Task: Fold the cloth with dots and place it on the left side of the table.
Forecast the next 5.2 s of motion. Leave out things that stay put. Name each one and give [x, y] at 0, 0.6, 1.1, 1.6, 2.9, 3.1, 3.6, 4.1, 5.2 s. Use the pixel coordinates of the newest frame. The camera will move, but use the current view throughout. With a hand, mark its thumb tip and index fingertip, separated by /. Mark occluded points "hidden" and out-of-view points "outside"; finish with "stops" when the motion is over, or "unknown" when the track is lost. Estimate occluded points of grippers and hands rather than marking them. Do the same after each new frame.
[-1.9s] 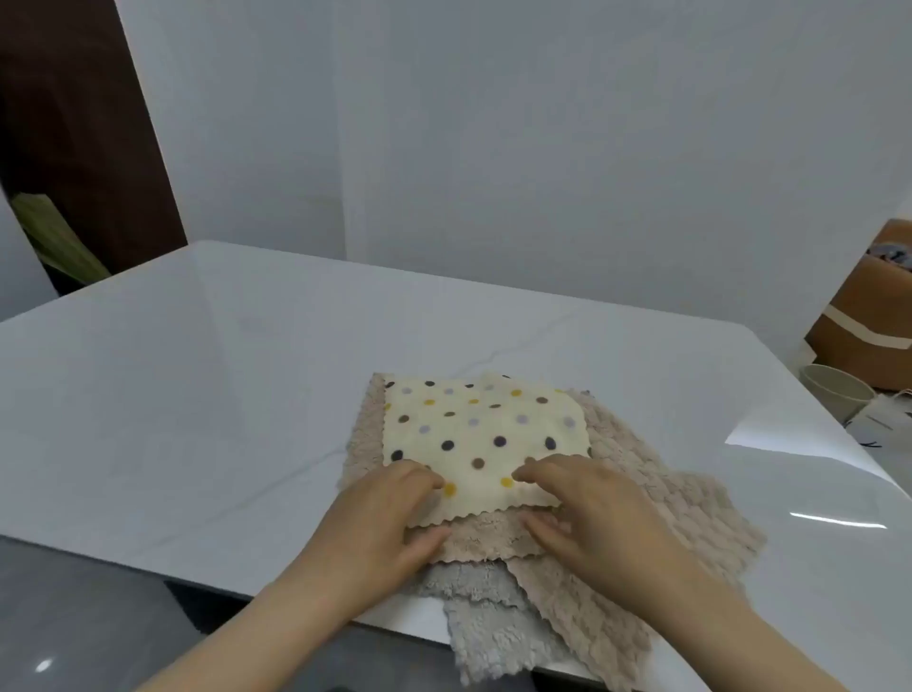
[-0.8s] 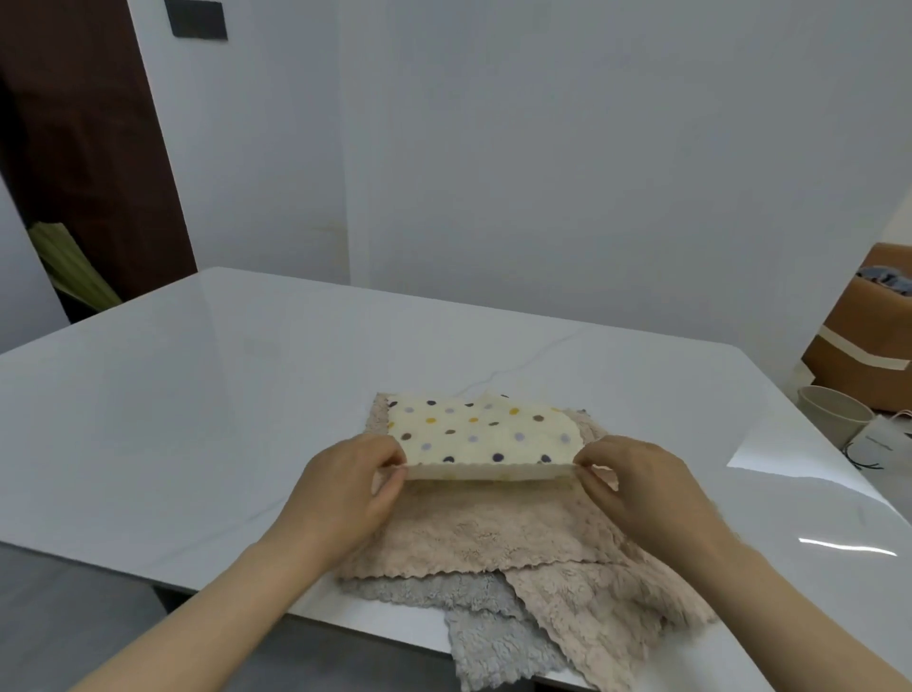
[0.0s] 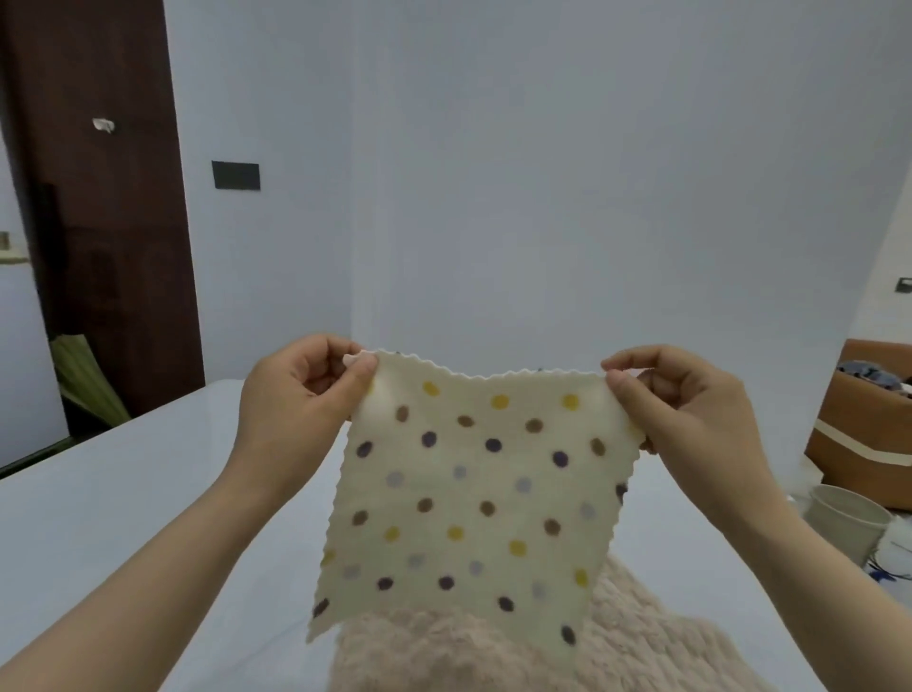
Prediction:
cream polka-dot cloth: [473, 492] [457, 525] [454, 551] [474, 589] [467, 605] [429, 598] [419, 564] [398, 580] [433, 605]
left hand: [367, 354]/[370, 364] [363, 399]/[377, 411] [412, 418]/[424, 413] [466, 444]/[475, 455] [468, 465]/[479, 470] [434, 441]/[432, 450] [380, 426]/[385, 432] [378, 434]/[382, 438] [442, 511]/[427, 486]
right hand: [615, 375]/[606, 377] [588, 427]/[564, 433] [528, 464]/[513, 455] [493, 462]/[498, 485] [483, 467]/[484, 492] [495, 472]/[501, 488] [523, 469]/[514, 464] [522, 474]/[522, 495] [435, 452]/[442, 478]

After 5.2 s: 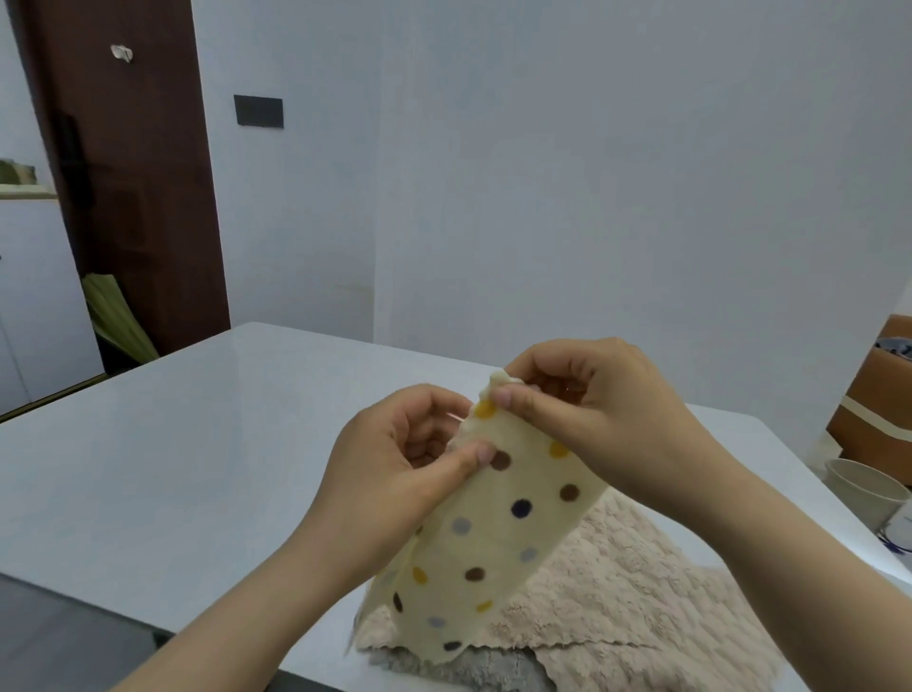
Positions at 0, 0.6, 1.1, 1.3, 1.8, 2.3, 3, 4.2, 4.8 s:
cream polka-dot cloth: [484, 531] [515, 516] [522, 494] [529, 496] [521, 500] [510, 515] [512, 497] [505, 486] [500, 493]
left hand: [496, 443]/[481, 418] [488, 481]/[476, 473] [473, 528]/[459, 555] [468, 548]/[440, 575] [425, 530]/[391, 593] [406, 540]/[355, 568] [385, 478]/[371, 492] [372, 455]/[362, 469] [373, 438]/[371, 452]
right hand: [493, 383]/[499, 410] [506, 378]/[511, 402] [537, 349]/[535, 374] [548, 346]/[546, 371] [570, 357]/[569, 380] [588, 369]/[587, 394] [612, 394]/[607, 411] [623, 396]/[615, 408] [614, 411]/[609, 433]

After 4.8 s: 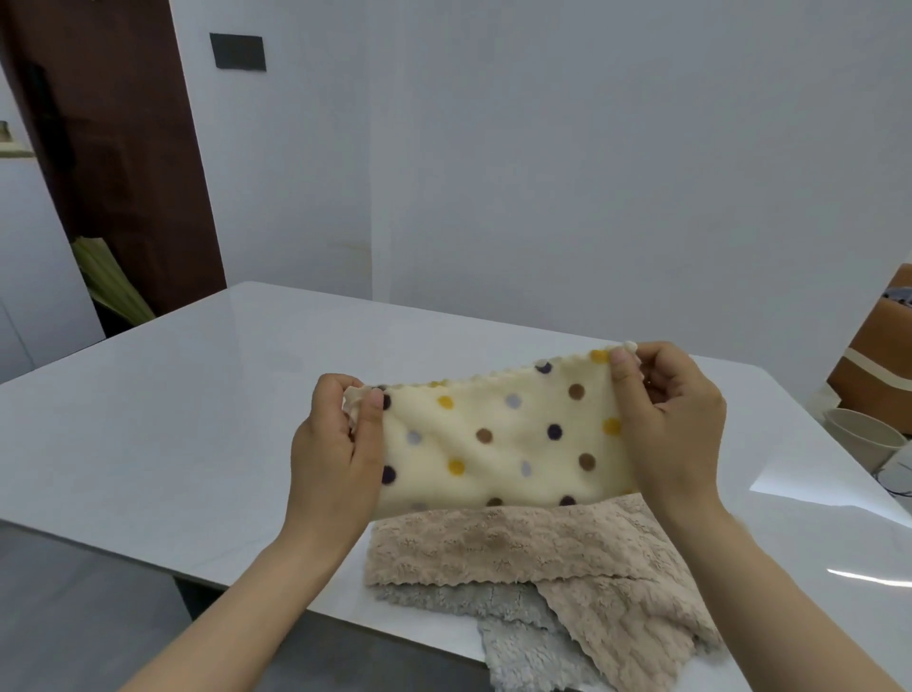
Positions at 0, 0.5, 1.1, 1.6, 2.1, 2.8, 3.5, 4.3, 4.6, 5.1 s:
cream polka-dot cloth: [502, 435] [482, 493] [478, 520] [456, 512] [457, 515] [457, 523] [442, 491] [406, 477] [355, 477] [156, 484]
left hand: [371, 383]/[369, 398] [437, 411]/[437, 433] [446, 451]/[475, 472] [432, 434]/[457, 474] [449, 431]/[454, 475] [453, 448]/[471, 462] [387, 423]/[395, 459] [378, 439]/[371, 447] [354, 445]/[326, 423] [173, 446]/[217, 472]
right hand: [619, 352]/[614, 374] [516, 413]/[514, 432] [504, 451]/[472, 422] [461, 434]/[478, 438] [459, 419]/[475, 430] [463, 418]/[478, 430] [503, 423]/[518, 389] [455, 435]/[455, 457] [425, 430]/[431, 456] [285, 434]/[302, 471]

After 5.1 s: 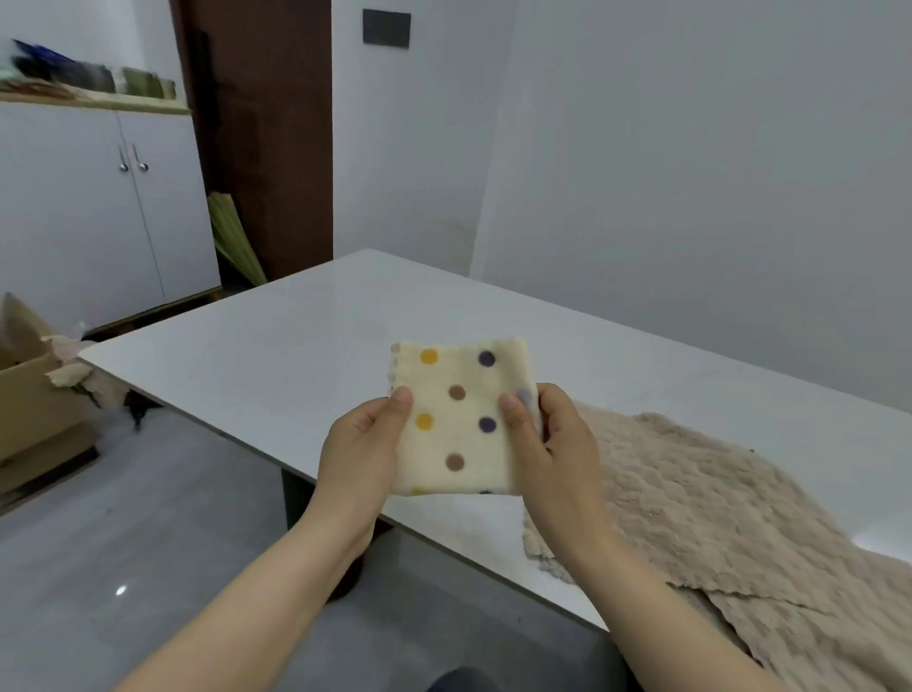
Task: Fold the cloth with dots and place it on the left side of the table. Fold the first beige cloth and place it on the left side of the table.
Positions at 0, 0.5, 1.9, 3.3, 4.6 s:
cream polka-dot cloth: [460, 417] [371, 344] [328, 291] stops
beige textured cloth: [663, 499] [663, 499] [663, 499] [663, 499] [635, 484]
left hand: [404, 387]/[429, 418] [328, 319]/[322, 357] [296, 269]/[290, 269] [587, 452]/[593, 442] [579, 552]/[602, 537]
right hand: [509, 394]/[520, 432] [402, 334]/[411, 356] [365, 286]/[364, 294] [686, 464]/[678, 473] [644, 559]/[626, 521]

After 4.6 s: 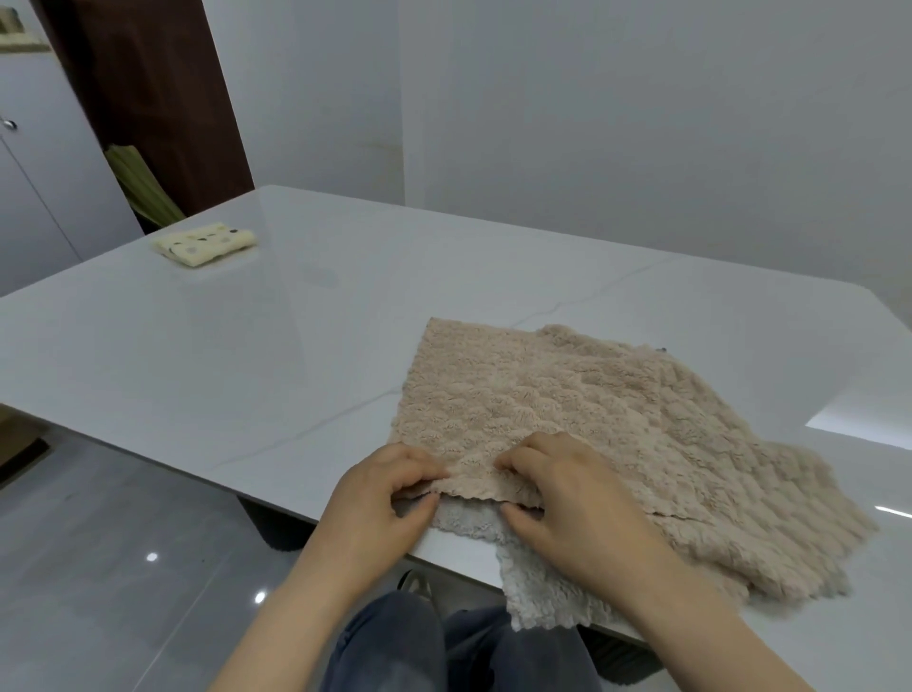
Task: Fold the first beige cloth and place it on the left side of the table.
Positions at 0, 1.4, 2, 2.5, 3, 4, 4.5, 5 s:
beige textured cloth: [527, 407] [507, 361] [404, 197] [418, 339] [432, 341] [389, 350] [370, 347] [347, 361]
left hand: [434, 494]/[457, 475] [348, 332]/[358, 354] outside/[173, 51] [216, 137]/[252, 167] [266, 170]/[274, 168] [290, 212]/[316, 202] [308, 215]/[324, 213] [333, 209]/[343, 209]
right hand: [494, 493]/[483, 454] [634, 300]/[629, 328] outside/[672, 54] [582, 130]/[619, 207] [588, 177]/[589, 221] [510, 232]/[466, 222] [426, 231]/[445, 248] [347, 180]/[358, 219]

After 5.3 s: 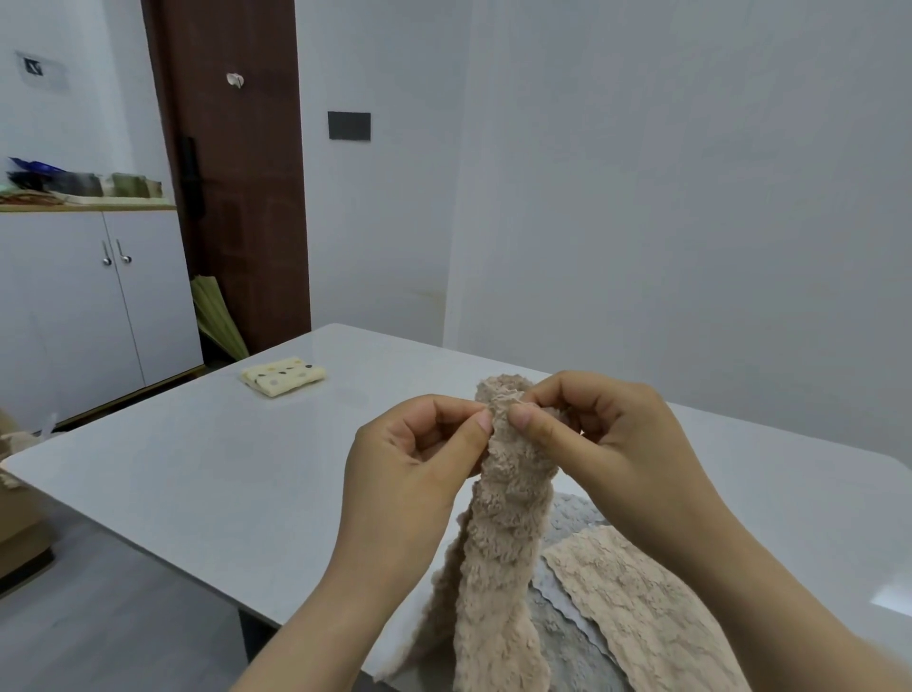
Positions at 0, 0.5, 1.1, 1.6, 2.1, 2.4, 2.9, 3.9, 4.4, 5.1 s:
beige textured cloth: [499, 542] [500, 542] [481, 533] [481, 520] [483, 494] [455, 512] [463, 532] [520, 563] [537, 565] [567, 568]
left hand: [487, 416]/[500, 415] [499, 417]/[506, 412] [448, 382]/[460, 388] [422, 360]/[434, 364] [420, 341]/[436, 347] [408, 339]/[424, 346] [454, 367]/[467, 371] [504, 491]/[489, 469] [471, 561]/[462, 575] [426, 604]/[415, 626]
right hand: [511, 409]/[517, 433] [511, 406]/[512, 432] [556, 407]/[563, 423] [588, 390]/[587, 397] [588, 364]/[586, 377] [576, 383]/[584, 399] [511, 397]/[494, 363] [527, 407]/[532, 429] [561, 411]/[566, 434] [621, 415]/[620, 435]

